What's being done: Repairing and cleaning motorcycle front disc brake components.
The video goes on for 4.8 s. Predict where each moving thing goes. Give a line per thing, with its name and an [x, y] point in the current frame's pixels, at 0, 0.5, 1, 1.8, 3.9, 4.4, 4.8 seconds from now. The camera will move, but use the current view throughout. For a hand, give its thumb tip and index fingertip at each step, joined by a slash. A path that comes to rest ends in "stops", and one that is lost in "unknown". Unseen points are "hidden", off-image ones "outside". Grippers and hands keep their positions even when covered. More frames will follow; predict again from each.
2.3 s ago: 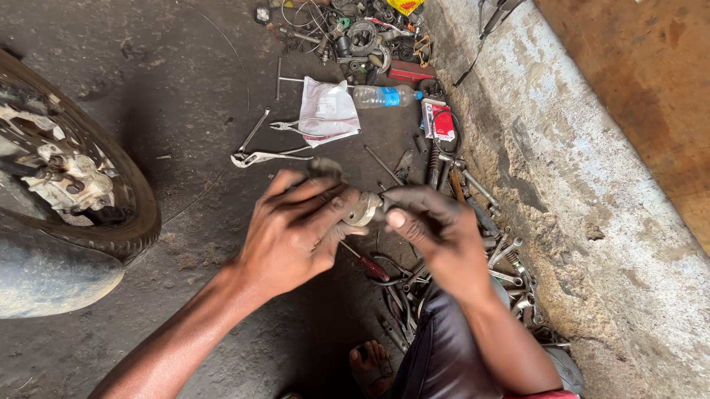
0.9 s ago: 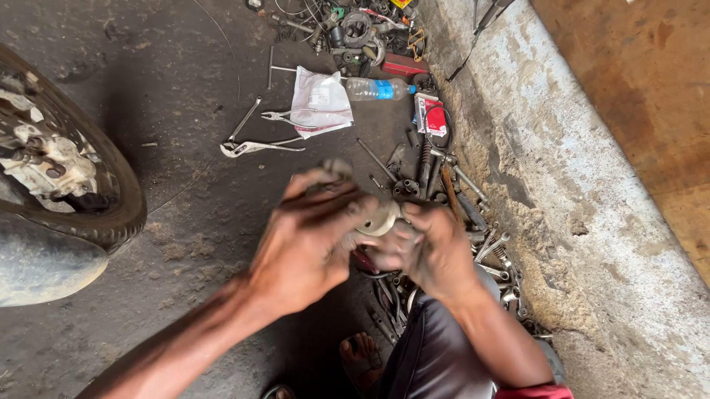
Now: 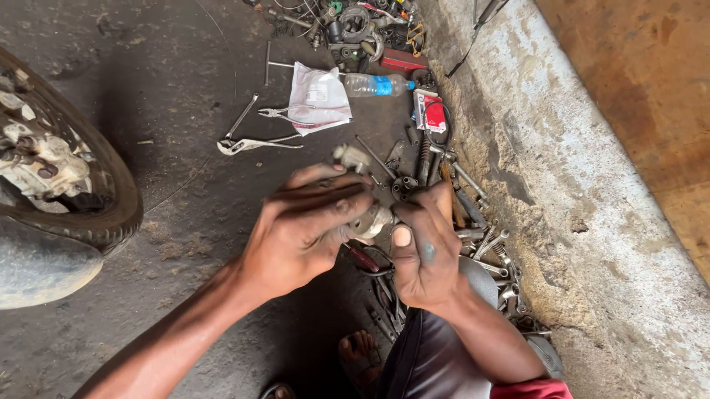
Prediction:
curved metal caliper bracket: [364, 211] [357, 213] [346, 174] [340, 170] hidden hidden [354, 212]
slide pin with black rubber boot: [394, 218] [383, 224] [377, 250] [371, 242] hidden hidden hidden
left hand: [348, 226]/[368, 197] [335, 228]/[359, 203] [335, 229]/[356, 221] [331, 227]/[353, 217] unknown
right hand: [404, 231]/[397, 219] [384, 236]/[384, 217] [379, 231]/[370, 248] [383, 225]/[385, 251] unknown

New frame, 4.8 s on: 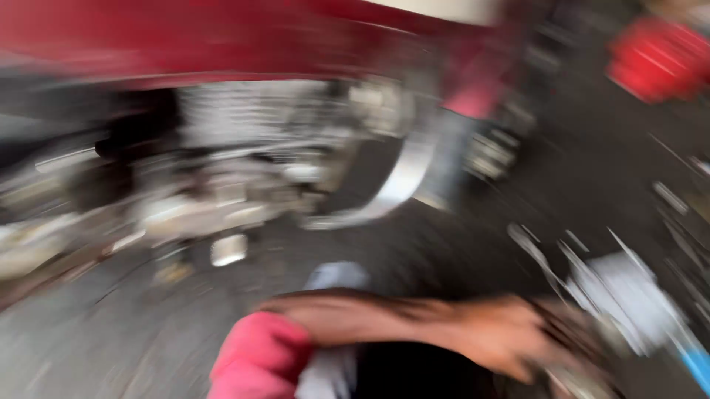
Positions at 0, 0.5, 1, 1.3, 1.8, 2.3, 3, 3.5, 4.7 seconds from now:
curved metal caliper bracket: [582, 371] [560, 377] [531, 371] [531, 364] [524, 356] [533, 323] [529, 357] [524, 351] [520, 360]
slide pin with black rubber boot: hidden outside outside [541, 395] [530, 388] [513, 381] hidden hidden hidden
left hand: [526, 384]/[582, 364] [525, 383]/[579, 384] outside/[535, 379] [529, 383]/[549, 369] [503, 355]/[535, 357] [506, 351]/[534, 350] [504, 358]/[544, 357] [490, 352]/[532, 355] [490, 362]/[518, 361]

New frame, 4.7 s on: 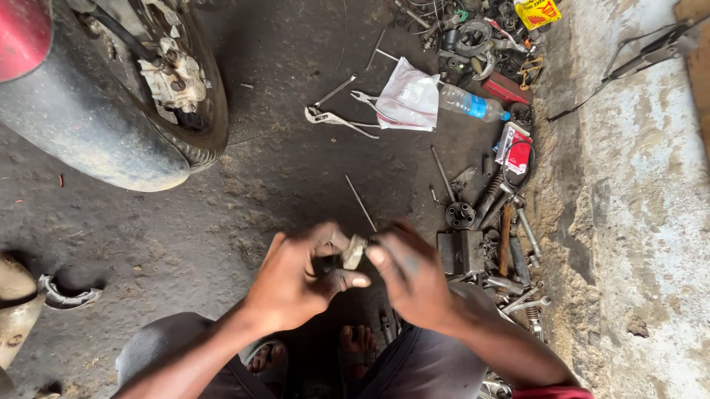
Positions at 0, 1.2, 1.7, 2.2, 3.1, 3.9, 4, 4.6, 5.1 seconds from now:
curved metal caliper bracket: [351, 253] [349, 252] [325, 214] [358, 247] [435, 303] [375, 278] [374, 275] [366, 289] [363, 282]
slide pin with black rubber boot: hidden [374, 269] [376, 259] [420, 260] hidden [400, 280] [400, 277] [392, 254] [389, 248]
left hand: [337, 279]/[350, 254] [332, 279]/[354, 254] [320, 251]/[328, 259] [347, 284]/[367, 286] [378, 383]/[409, 368] [386, 312]/[384, 293] [381, 306]/[385, 291] [374, 274]/[384, 271] [363, 255]/[377, 260]
right hand: [376, 252]/[373, 258] [379, 276]/[375, 266] [402, 264]/[388, 271] [426, 270]/[417, 246] [456, 343]/[491, 321] [408, 301]/[407, 277] [408, 293]/[407, 277] [400, 267]/[396, 262] [405, 260]/[393, 244]

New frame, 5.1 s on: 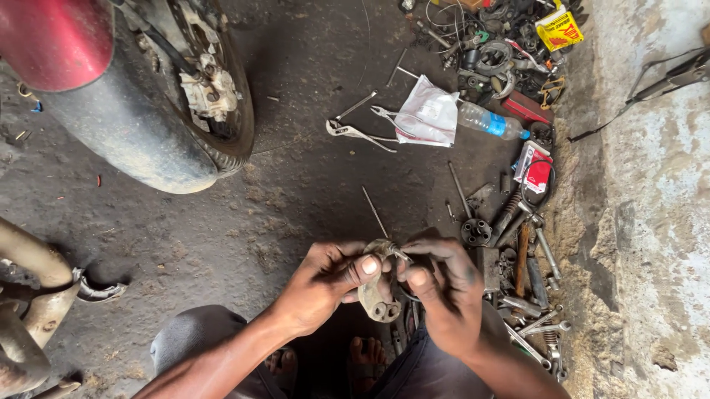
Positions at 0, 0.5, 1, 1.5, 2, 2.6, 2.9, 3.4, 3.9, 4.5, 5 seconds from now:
curved metal caliper bracket: [375, 288] [354, 275] [332, 270] [329, 269] [385, 283] [394, 295] [390, 279] [400, 367] [383, 297] [382, 296] [360, 229]
slide pin with black rubber boot: [403, 256] [389, 230] [376, 207] [391, 199] [405, 254] [410, 266] [426, 265] [455, 263] [472, 296] [415, 304] [400, 277]
left hand: [376, 261]/[389, 268] [371, 249]/[379, 226] [354, 227]/[369, 219] [355, 228]/[365, 220] [390, 272]/[397, 264] [398, 281]/[410, 281] [399, 287]/[403, 278] [400, 384]/[405, 357] [395, 380]/[398, 376] [386, 328]/[399, 297] [346, 294]/[375, 278]
right hand: [418, 269]/[406, 253] [407, 216]/[406, 218] [394, 211]/[376, 201] [406, 177]/[396, 200] [427, 243]/[404, 251] [430, 275]/[408, 263] [450, 237]/[426, 255] [473, 262]/[468, 229] [478, 301]/[480, 272] [409, 306]/[416, 284] [403, 250]/[398, 263]

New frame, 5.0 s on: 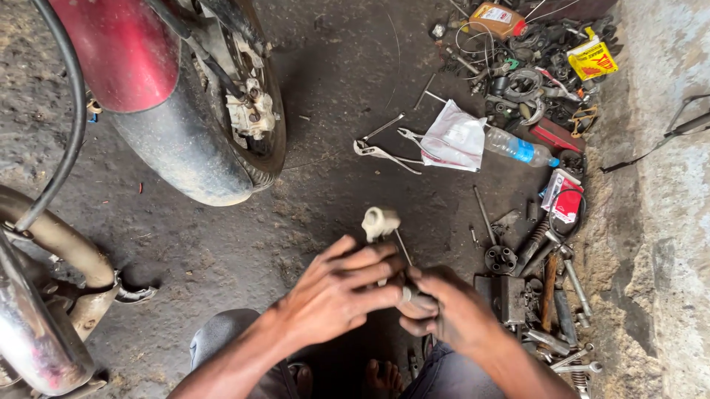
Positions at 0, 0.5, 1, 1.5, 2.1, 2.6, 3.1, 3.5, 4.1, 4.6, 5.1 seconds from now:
curved metal caliper bracket: [384, 242] [350, 238] [327, 237] [327, 237] hidden hidden hidden hidden hidden hidden hidden
slide pin with black rubber boot: [419, 295] [441, 228] [420, 240] [426, 240] [430, 178] [321, 193] [332, 208] [334, 202] [336, 201] [342, 205] [351, 208]
silver brake caliper with hose: [251, 113] [251, 113] [247, 99] [286, 105] [306, 248] [272, 288] [286, 273] [281, 274] [272, 274] [286, 280] [285, 291]
left hand: [366, 305]/[397, 289] [355, 236]/[343, 233] [290, 126]/[227, 101] [308, 121]/[239, 100] [282, 277]/[335, 167] [243, 249]/[324, 207] [274, 228]/[332, 215] [278, 230]/[335, 218] [282, 227]/[338, 222] [301, 234]/[348, 219] [298, 247]/[346, 228]
right hand: [423, 268]/[418, 281] [451, 210]/[437, 225] [426, 226]/[420, 238] [430, 227]/[426, 245] [444, 183]/[434, 171] [324, 204]/[322, 173] [330, 220]/[341, 196] [338, 212]/[357, 206] [344, 212]/[332, 184] [360, 219]/[350, 194] [357, 210]/[365, 224]

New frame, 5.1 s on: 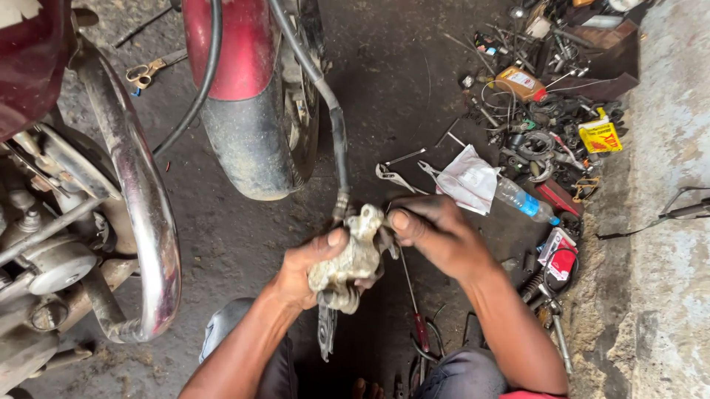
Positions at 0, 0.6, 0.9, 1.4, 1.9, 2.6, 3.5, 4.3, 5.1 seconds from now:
slide pin with black rubber boot: [388, 217] [389, 220] [389, 221] [388, 219] [391, 217] [386, 210] [399, 210] [404, 230] [398, 227]
silver brake caliper with hose: [349, 257] [349, 253] [350, 256] [348, 251] [340, 249] [351, 248] [366, 251] [363, 268] [357, 272]
left hand: [340, 237]/[377, 234] [342, 232]/[375, 232] [339, 239]/[374, 241] [338, 233]/[374, 235] [330, 232]/[371, 234] [343, 227]/[376, 237] [352, 228]/[393, 239] [354, 245]/[390, 234] [344, 251]/[378, 222]
right hand: [396, 219]/[395, 234] [389, 225]/[399, 219] [396, 215]/[387, 230] [391, 225]/[409, 238] [404, 209]/[402, 219] [392, 218]/[389, 201] [400, 218]/[406, 202] [413, 235]/[417, 229] [405, 240]/[412, 237]

